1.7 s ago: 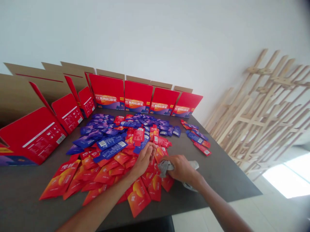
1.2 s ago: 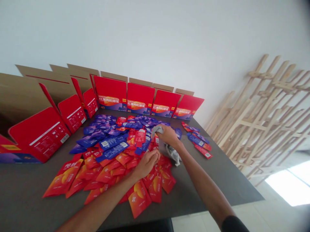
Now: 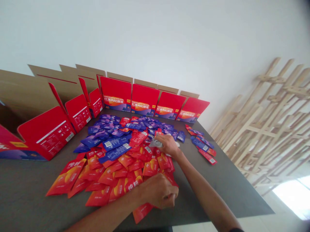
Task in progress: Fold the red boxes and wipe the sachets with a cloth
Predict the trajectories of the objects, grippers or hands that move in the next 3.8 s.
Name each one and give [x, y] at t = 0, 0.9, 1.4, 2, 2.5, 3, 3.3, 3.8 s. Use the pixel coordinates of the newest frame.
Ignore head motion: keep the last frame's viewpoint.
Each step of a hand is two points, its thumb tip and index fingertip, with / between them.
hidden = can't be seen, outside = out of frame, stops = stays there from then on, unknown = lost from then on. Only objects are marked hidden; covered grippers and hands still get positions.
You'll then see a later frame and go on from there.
grey cloth: [159, 143] [172, 161] [167, 159] [165, 157] [169, 157] [165, 157] [165, 165] [166, 165]
blue sachet: [147, 153] [163, 159] [158, 153] [161, 162] [161, 164] [163, 164] [161, 154] [163, 152]
left hand: [172, 199]/[170, 204] [157, 150]/[166, 158] [153, 150]/[159, 158] [157, 151]/[162, 152] [158, 152]/[158, 150] [159, 152]/[158, 149] [154, 149]/[155, 148] [156, 149]/[156, 148]
right hand: [156, 145]/[154, 142] [166, 150]/[163, 146] [157, 164]/[153, 159] [162, 157]/[157, 151] [170, 155]/[167, 149] [162, 159]/[156, 155] [160, 171]/[153, 167] [161, 167]/[154, 163]

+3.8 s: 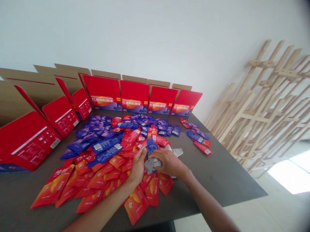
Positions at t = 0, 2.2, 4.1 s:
grey cloth: [160, 162] [181, 147] [170, 141]
left hand: [148, 148]/[150, 146] [155, 153]/[160, 157] [163, 173]/[164, 172]
right hand: [156, 165]/[148, 161] [171, 126]/[173, 124] [172, 124]/[169, 123]

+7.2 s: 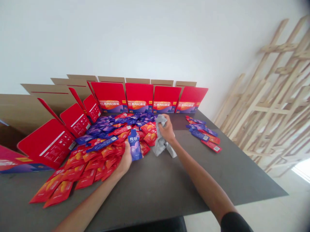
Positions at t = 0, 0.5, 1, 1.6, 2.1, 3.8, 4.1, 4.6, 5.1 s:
grey cloth: [162, 140] [151, 156] [153, 162] [158, 156] [156, 157] [179, 141] [175, 136] [143, 150] [151, 161]
blue sachet: [135, 146] [128, 145] [132, 144] [136, 144] [137, 145] [175, 124] stops
blue sachet: [103, 144] [103, 144] [103, 144] [103, 144] [103, 144] [107, 141] [97, 141] [118, 136] [127, 141]
left hand: [129, 139]/[140, 145] [126, 144]/[128, 148] unknown
right hand: [159, 125]/[159, 118] [133, 153]/[127, 148] [133, 160]/[128, 158] [138, 148]/[133, 142] [140, 142]/[136, 137] [178, 121]/[178, 123] [172, 116]/[172, 118] [138, 143]/[130, 136] [134, 151]/[132, 145]

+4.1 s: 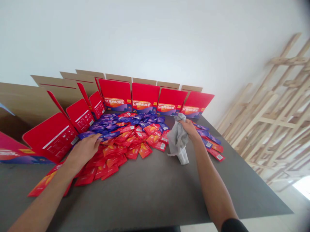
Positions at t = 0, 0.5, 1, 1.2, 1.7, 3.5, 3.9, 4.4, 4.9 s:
grey cloth: [178, 140] [146, 152] [152, 164] [156, 165] [157, 166] [136, 180] [144, 180] [161, 171] [182, 146]
blue sachet: [101, 138] [125, 135] [132, 141] [131, 142] [130, 143] [122, 150] [120, 149] [139, 142] [186, 128]
left hand: [101, 140]/[102, 137] [128, 130]/[125, 131] [137, 142]/[139, 141] [131, 137]/[136, 134] [126, 135]/[133, 131] [125, 135]/[130, 133] [124, 138]/[122, 139] [127, 135]/[128, 132] [135, 143]/[138, 134]
right hand: [177, 119]/[176, 121] [142, 145]/[135, 137] [136, 152]/[134, 145] [136, 157]/[134, 150] [138, 157]/[136, 150] [120, 176]/[116, 167] [126, 166]/[126, 156] [148, 143]/[151, 145] [184, 128]/[187, 129]

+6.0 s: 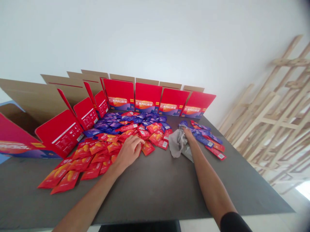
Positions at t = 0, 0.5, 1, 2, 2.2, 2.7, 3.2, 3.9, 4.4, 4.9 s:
grey cloth: [179, 144] [176, 144] [176, 146] [156, 148] [156, 151] [160, 147] [157, 153] [153, 154] [159, 155] [176, 152]
red sachet: hidden hidden hidden [145, 145] [143, 146] [146, 142] [145, 144] [144, 140] [147, 139] [164, 127]
left hand: [143, 145]/[146, 146] [143, 139]/[149, 135] [152, 138]/[150, 134] [142, 141]/[148, 147] [140, 141]/[146, 146] [145, 142]/[148, 136] [151, 147]/[149, 139] [144, 150]/[141, 144] [150, 149]/[148, 138] [153, 151]/[149, 134]
right hand: [178, 126]/[179, 126] [175, 125]/[171, 128] [173, 125]/[171, 127] [150, 133]/[146, 128] [146, 138]/[143, 134] [156, 130]/[151, 127] [149, 137]/[144, 133] [144, 143]/[139, 139] [142, 136]/[149, 130] [166, 127]/[166, 129]

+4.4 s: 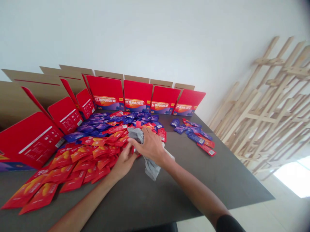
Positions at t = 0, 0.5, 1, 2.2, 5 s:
grey cloth: [150, 157] [168, 151] [186, 148] [137, 149] [140, 161]
red sachet: [137, 140] [155, 127] [179, 132] stops
left hand: [141, 151]/[139, 139] [144, 153]/[139, 135] [122, 145]/[124, 137] unknown
right hand: [131, 138]/[140, 131] [157, 126]/[158, 129] [182, 129]/[185, 128] [134, 141]/[127, 135] [132, 141]/[133, 133]

